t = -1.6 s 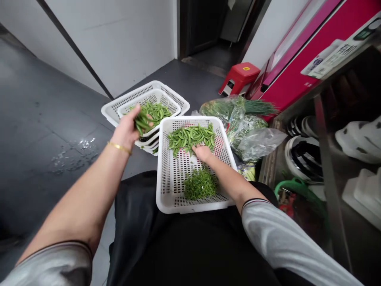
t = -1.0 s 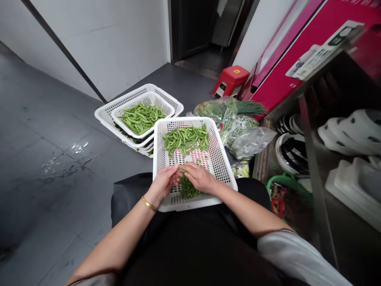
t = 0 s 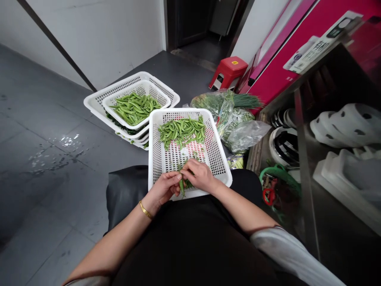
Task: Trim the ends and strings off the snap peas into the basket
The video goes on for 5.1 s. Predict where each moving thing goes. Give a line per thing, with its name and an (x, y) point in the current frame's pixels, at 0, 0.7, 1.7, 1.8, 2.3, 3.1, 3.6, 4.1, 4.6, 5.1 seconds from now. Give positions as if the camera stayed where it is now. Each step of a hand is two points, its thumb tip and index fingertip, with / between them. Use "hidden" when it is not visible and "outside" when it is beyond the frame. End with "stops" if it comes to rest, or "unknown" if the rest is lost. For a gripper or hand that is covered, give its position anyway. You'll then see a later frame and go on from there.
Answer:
handful of snap peas: (182, 185) (182, 179) (157, 163) (155, 162) (157, 172) (170, 178) (175, 182) (154, 164) (159, 166) (166, 182)
snap pea pod: hidden hidden hidden hidden (182, 146) (179, 185) hidden hidden hidden hidden
snap pea pod: hidden hidden hidden hidden hidden hidden hidden hidden (181, 142) (177, 183)
left hand: (183, 176)/(183, 180) (181, 171)/(182, 174) (161, 161)/(163, 163) (157, 160)/(159, 159) (164, 163)/(167, 166) (182, 181)/(180, 183) (184, 183)/(182, 187) (153, 159)/(161, 160) (170, 163)/(170, 167) (177, 177)/(181, 180)
right hand: (182, 171)/(185, 174) (188, 168)/(187, 170) (191, 162)/(191, 165) (193, 165)/(193, 163) (184, 148)/(183, 148) (189, 178)/(189, 178) (185, 179)/(189, 182) (187, 180)/(185, 176) (182, 138)/(185, 142) (183, 169)/(185, 173)

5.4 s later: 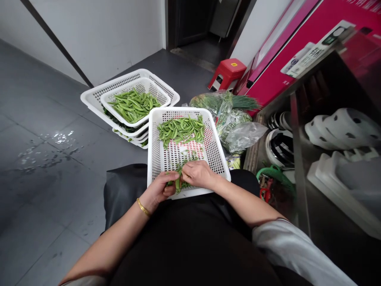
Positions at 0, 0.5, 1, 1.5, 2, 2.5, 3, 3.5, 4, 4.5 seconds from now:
handful of snap peas: (170, 184) (160, 171) (174, 178) (153, 168) (163, 172) (168, 176) (169, 177) (162, 169) (175, 179) (152, 166)
snap pea pod: (178, 183) (174, 168) (179, 173) hidden hidden hidden hidden hidden hidden hidden
snap pea pod: hidden hidden hidden hidden (181, 152) (180, 186) (180, 174) (175, 169) (181, 176) hidden
left hand: (180, 177)/(179, 181) (172, 168)/(173, 165) (185, 182)/(182, 187) (157, 159)/(161, 159) (172, 162)/(173, 166) (180, 178)/(173, 181) (176, 167)/(173, 171) (174, 168)/(170, 172) (184, 182)/(183, 182) (155, 156)/(160, 156)
right hand: (182, 173)/(186, 175) (185, 171)/(185, 168) (181, 172)/(186, 177) (185, 161)/(188, 159) (182, 154)/(181, 153) (187, 172)/(181, 170) (180, 166)/(180, 167) (181, 172)/(183, 173) (179, 171)/(183, 174) (188, 170)/(187, 168)

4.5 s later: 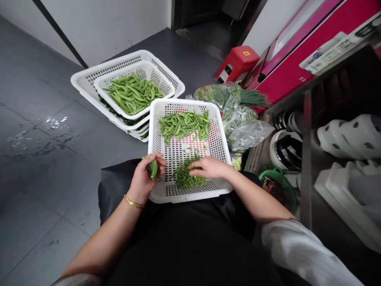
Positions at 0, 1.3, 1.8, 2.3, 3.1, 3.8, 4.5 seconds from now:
handful of snap peas: (152, 168) (170, 186) (161, 173) (162, 171) (158, 174) (167, 179) (164, 175)
snap pea pod: hidden (179, 180) (174, 169) hidden hidden hidden hidden
snap pea pod: hidden hidden hidden hidden (183, 143) (181, 179) (177, 170)
left hand: (157, 157)/(162, 156) (180, 174)/(177, 175) (175, 171)/(173, 169) (174, 169)/(170, 174) (170, 165)/(167, 171) (181, 174)/(179, 174) (177, 169)/(171, 171)
right hand: (191, 172)/(190, 169) (183, 172)/(185, 174) (183, 173)/(183, 173) (185, 170)/(185, 172) (183, 151)/(183, 150) (186, 189)/(182, 184) (190, 162)/(191, 165)

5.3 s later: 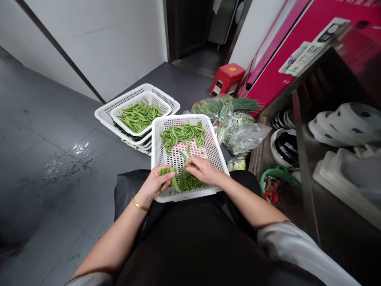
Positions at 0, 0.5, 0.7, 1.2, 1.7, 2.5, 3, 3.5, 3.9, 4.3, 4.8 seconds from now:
handful of snap peas: (164, 172) (161, 163) (158, 163) (169, 180) (168, 181) (155, 171) (162, 170) (168, 181) (172, 181) (148, 166) (158, 170)
snap pea pod: (175, 182) (174, 167) (173, 166) hidden hidden hidden hidden hidden hidden hidden hidden
snap pea pod: hidden hidden hidden (177, 158) (173, 183) hidden hidden hidden hidden hidden hidden
snap pea pod: (182, 154) (182, 154) (182, 154) (182, 154) (182, 154) (180, 150) (174, 169) hidden hidden hidden hidden
left hand: (175, 173)/(172, 176) (173, 161)/(169, 164) (171, 161)/(167, 163) (178, 184)/(175, 182) (179, 175)/(177, 179) (165, 165)/(163, 168) (172, 163)/(170, 163) (179, 176)/(178, 175) (182, 177)/(179, 176) (152, 159)/(151, 160) (169, 164)/(167, 165)
right hand: (189, 167)/(189, 167) (206, 156)/(206, 163) (196, 165)/(194, 159) (185, 163)/(188, 171) (174, 170)/(176, 175) (182, 154)/(185, 154) (178, 173)/(182, 174) (197, 160)/(198, 167) (184, 174)/(184, 175) (193, 179)/(196, 178) (188, 158)/(192, 157)

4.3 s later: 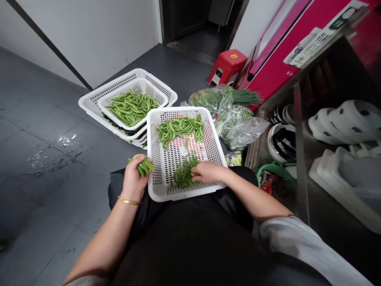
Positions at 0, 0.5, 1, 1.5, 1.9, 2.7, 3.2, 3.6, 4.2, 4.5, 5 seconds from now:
handful of snap peas: (143, 166) (154, 170) (167, 177) (166, 184) (173, 175) (159, 170) (171, 176) (167, 180) (172, 186) (173, 186) (149, 164)
snap pea pod: (186, 145) (185, 147) (178, 178) (175, 189) hidden hidden hidden hidden hidden hidden hidden
left hand: (147, 158)/(146, 159) (166, 163)/(164, 164) (179, 172)/(177, 171) (178, 183)/(179, 178) (184, 178)/(180, 174) (171, 164)/(168, 164) (179, 169)/(177, 171) (177, 173)/(174, 175) (182, 183)/(181, 181) (183, 185)/(183, 181) (154, 154)/(151, 156)
right hand: (191, 178)/(194, 176) (186, 154)/(189, 154) (178, 186)/(183, 184) (191, 171)/(190, 163) (182, 163)/(183, 173) (181, 138)/(184, 137) (179, 183)/(184, 186) (183, 181)/(184, 184) (188, 179)/(189, 181) (191, 177)/(188, 171) (188, 172)/(190, 173)

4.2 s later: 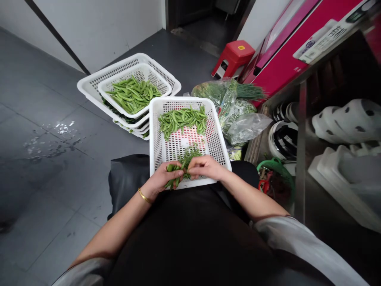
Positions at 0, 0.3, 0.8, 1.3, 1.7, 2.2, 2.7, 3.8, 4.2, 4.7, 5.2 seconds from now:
handful of snap peas: (174, 175) (175, 175) (152, 152) hidden hidden hidden hidden hidden hidden hidden hidden
handful of snap peas: hidden hidden hidden hidden (180, 131) (178, 171) (183, 174) (176, 162) (160, 160) (168, 166) (171, 177)
snap pea pod: hidden hidden hidden hidden hidden hidden hidden hidden (166, 136) (176, 156) hidden
left hand: (184, 172)/(183, 171) (186, 174)/(185, 171) (157, 142)/(154, 144) unknown
right hand: (191, 168)/(191, 171) (193, 167)/(190, 161) (189, 163)/(191, 164) (185, 138)/(188, 140) (183, 136)/(185, 138) (184, 164)/(186, 165) (184, 162)/(188, 164) (182, 159)/(185, 162) (170, 137)/(170, 134) (180, 156)/(181, 156) (199, 152)/(198, 148)

